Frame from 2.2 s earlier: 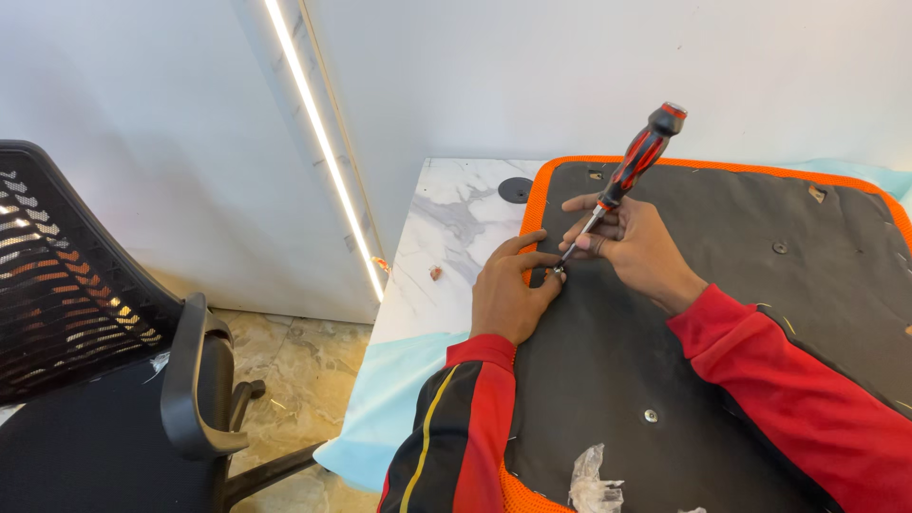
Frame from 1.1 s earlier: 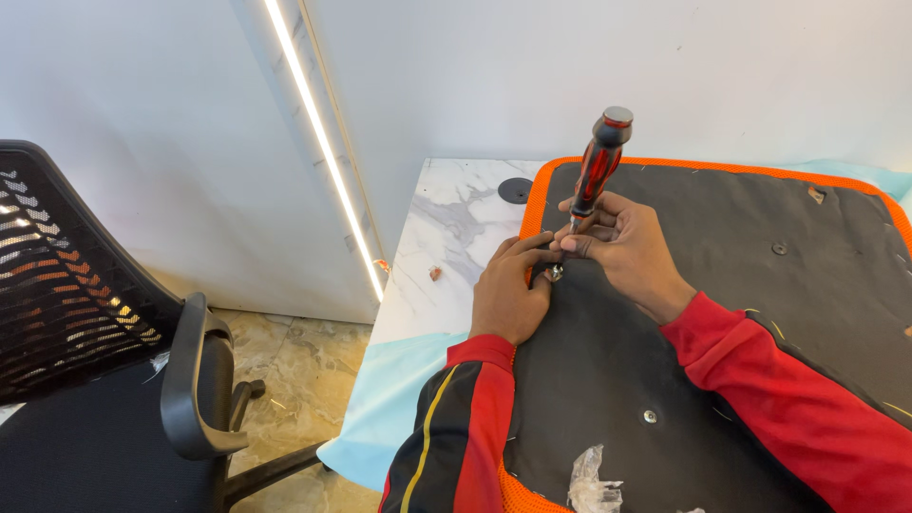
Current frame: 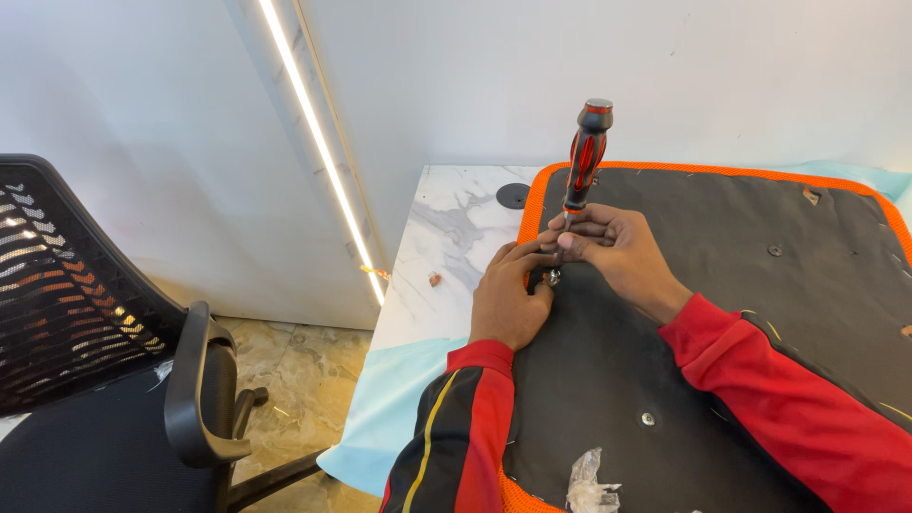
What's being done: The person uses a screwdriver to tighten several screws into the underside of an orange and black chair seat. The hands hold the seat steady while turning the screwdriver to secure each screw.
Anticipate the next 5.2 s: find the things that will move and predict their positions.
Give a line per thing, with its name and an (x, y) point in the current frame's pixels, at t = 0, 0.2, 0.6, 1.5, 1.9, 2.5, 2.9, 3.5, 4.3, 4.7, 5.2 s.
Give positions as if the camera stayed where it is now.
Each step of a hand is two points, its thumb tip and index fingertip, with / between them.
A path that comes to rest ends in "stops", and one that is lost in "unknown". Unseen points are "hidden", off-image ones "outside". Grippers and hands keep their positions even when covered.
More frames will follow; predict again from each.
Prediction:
red and black screwdriver: (579, 188) (581, 193) (584, 193) (594, 188) (601, 183) (589, 185) (593, 188) (569, 194) (590, 193) (588, 191) (576, 197)
left hand: (542, 285)/(552, 263) (546, 285)/(556, 263) (547, 288)/(558, 264) (561, 284)/(560, 268) (558, 282)/(560, 270) (561, 281)/(554, 274) (571, 284)/(550, 283) (584, 301)/(550, 248) (584, 300)/(561, 263) stops

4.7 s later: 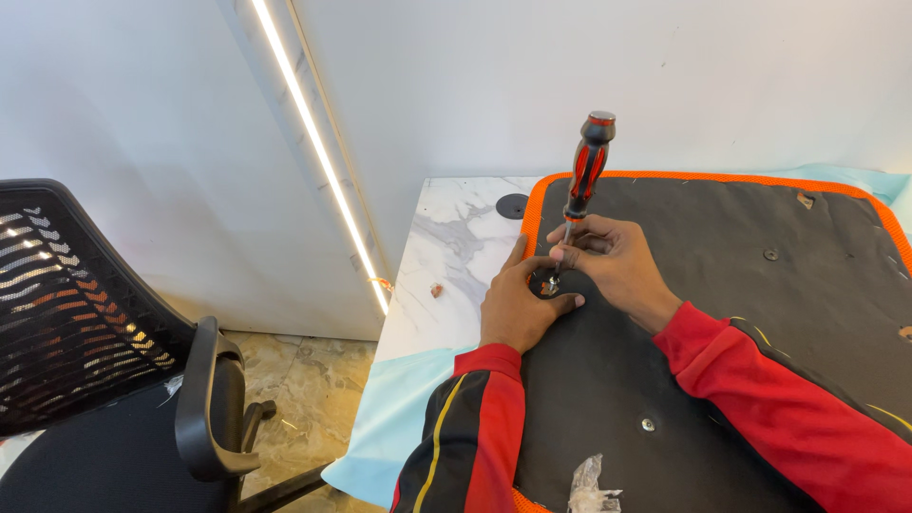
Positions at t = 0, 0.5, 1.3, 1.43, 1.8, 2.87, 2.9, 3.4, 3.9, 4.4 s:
red and black screwdriver: (580, 197) (569, 203) (597, 200) (601, 197) (604, 196) (594, 190) (592, 191) (579, 195) (563, 199) (583, 193)
left hand: (580, 302)/(557, 263) (579, 304)/(554, 268) (582, 303)/(558, 262) (580, 300)/(557, 261) (551, 286)/(560, 271) (564, 286)/(550, 279) (564, 285)/(550, 279) (557, 286)/(550, 278) (561, 284)/(549, 280) (567, 287)/(547, 272)
right hand: (554, 249)/(553, 236) (556, 251)/(553, 240) (566, 243)/(560, 225) (577, 247)/(562, 214) (569, 244)/(565, 215) (570, 237)/(571, 205) (570, 239)/(569, 206) (562, 241)/(554, 221) (554, 246)/(548, 232) (559, 240)/(557, 225)

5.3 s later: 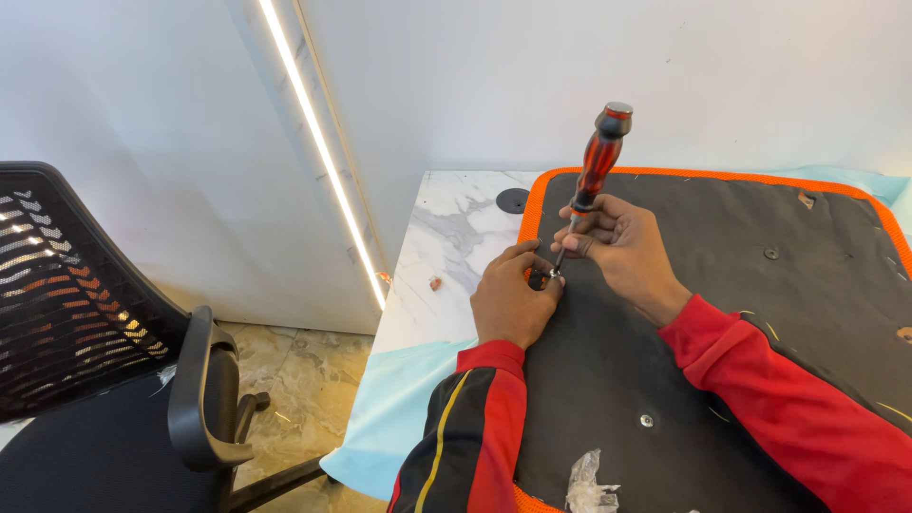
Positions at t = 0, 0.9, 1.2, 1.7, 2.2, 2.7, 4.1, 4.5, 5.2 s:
left hand: (559, 280)/(549, 276) (570, 285)/(546, 277) (571, 285)/(552, 277) (568, 290)/(550, 280) (570, 288)/(552, 277) (565, 288)/(550, 279) (546, 277)/(533, 218) (560, 276)/(543, 223) (556, 277)/(541, 219)
right hand: (568, 236)/(569, 218) (563, 248)/(561, 234) (555, 242)/(553, 232) (555, 242)/(557, 229) (567, 238)/(560, 217) (557, 241)/(552, 219) (564, 229)/(575, 220) (560, 236)/(560, 224) (567, 227)/(569, 220)

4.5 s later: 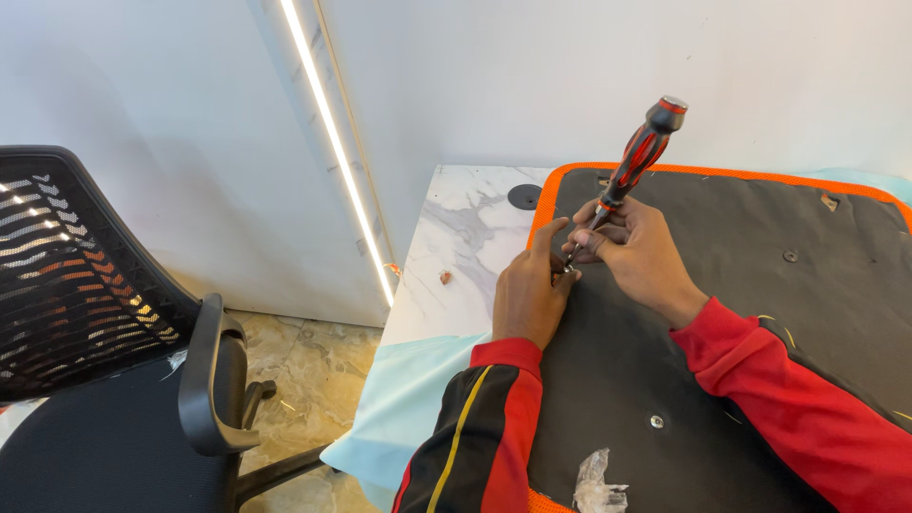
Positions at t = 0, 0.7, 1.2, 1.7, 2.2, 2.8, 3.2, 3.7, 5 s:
red and black screwdriver: (621, 185) (619, 177) (606, 182) (607, 189) (624, 176) (592, 180) (625, 177) (634, 174) (705, 173)
left hand: (579, 275)/(565, 219) (575, 275)/(562, 215) (583, 279)/(568, 216) (575, 280)/(567, 218) (579, 274)/(574, 233) (586, 274)/(567, 252) (593, 275)/(575, 252) (582, 283)/(574, 225) (591, 270)/(582, 247)
right hand: (581, 233)/(582, 221) (589, 225)/(591, 218) (577, 232)/(580, 222) (582, 232)/(584, 221) (592, 226)/(589, 206) (586, 231)/(578, 218) (590, 223)/(591, 209) (602, 220)/(603, 210) (654, 213)/(660, 199)

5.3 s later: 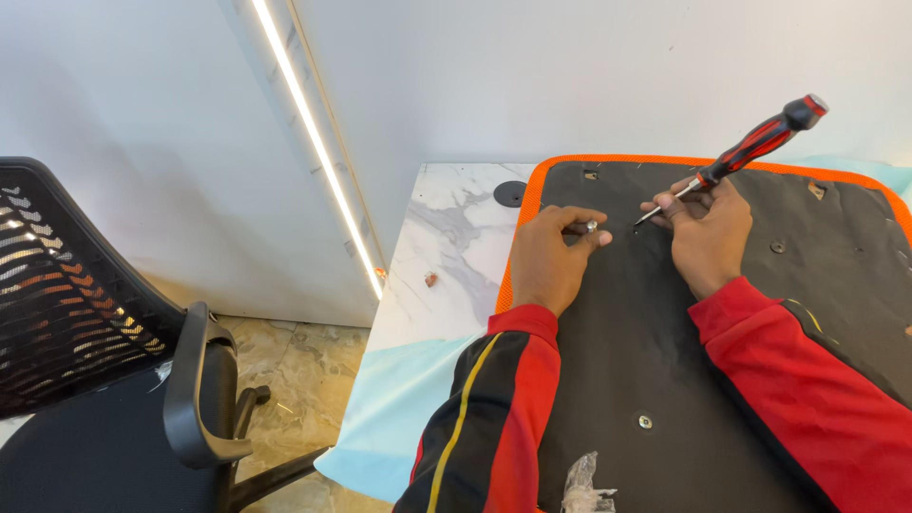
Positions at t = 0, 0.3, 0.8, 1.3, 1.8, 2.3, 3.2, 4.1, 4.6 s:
red and black screwdriver: (724, 167) (696, 162) (651, 169) (681, 165) (710, 173) (742, 176) (728, 150) (670, 155) (671, 155)
silver screw: (591, 225) (594, 261) (600, 282) (631, 260) (629, 228) (636, 239) stops
orange and black chair seat: (715, 332) (709, 332) (709, 347) (717, 349) (730, 352) stops
left hand: (608, 241)/(598, 224) (617, 274)/(611, 256) (606, 288)/(605, 281) (624, 274)/(621, 256) (631, 229)/(637, 208) (634, 243)/(644, 215) (628, 243)/(622, 204) (644, 239)/(629, 232) (634, 231)/(635, 229)
right hand: (665, 197)/(674, 189) (652, 201)/(660, 190) (633, 209)/(629, 204) (646, 208)/(652, 201) (657, 213)/(666, 205) (687, 196)/(692, 195) (672, 193)/(679, 183) (636, 211)/(658, 198) (647, 197)/(657, 181)

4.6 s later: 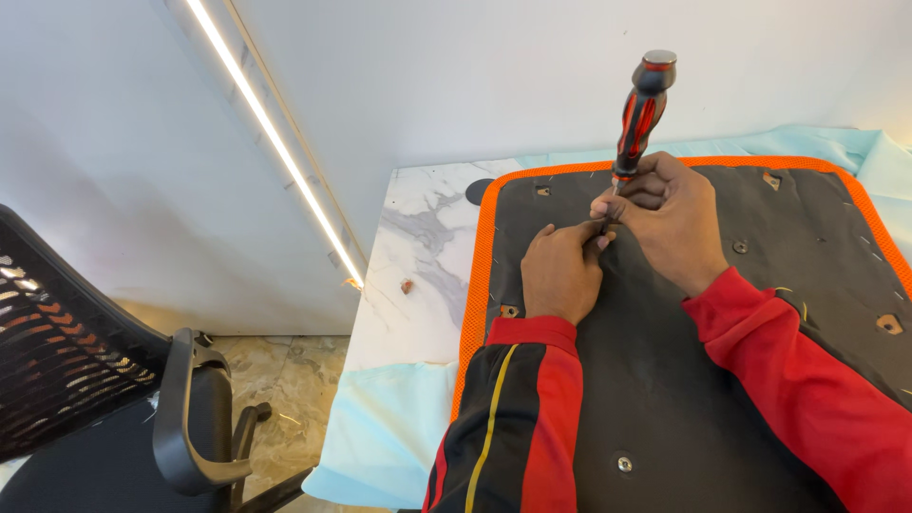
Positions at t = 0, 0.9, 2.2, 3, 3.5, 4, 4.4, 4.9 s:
left hand: (601, 230)/(603, 228) (601, 235)/(596, 231) (612, 243)/(593, 231) (613, 252)/(595, 236) (604, 245)/(593, 235) (603, 246)/(590, 238) (595, 244)/(597, 236) (602, 246)/(586, 206)
right hand: (609, 196)/(619, 179) (612, 199)/(615, 185) (604, 201)/(615, 179) (606, 201)/(611, 181) (606, 200)/(606, 184) (615, 197)/(600, 185) (607, 198)/(604, 181) (602, 204)/(595, 193)

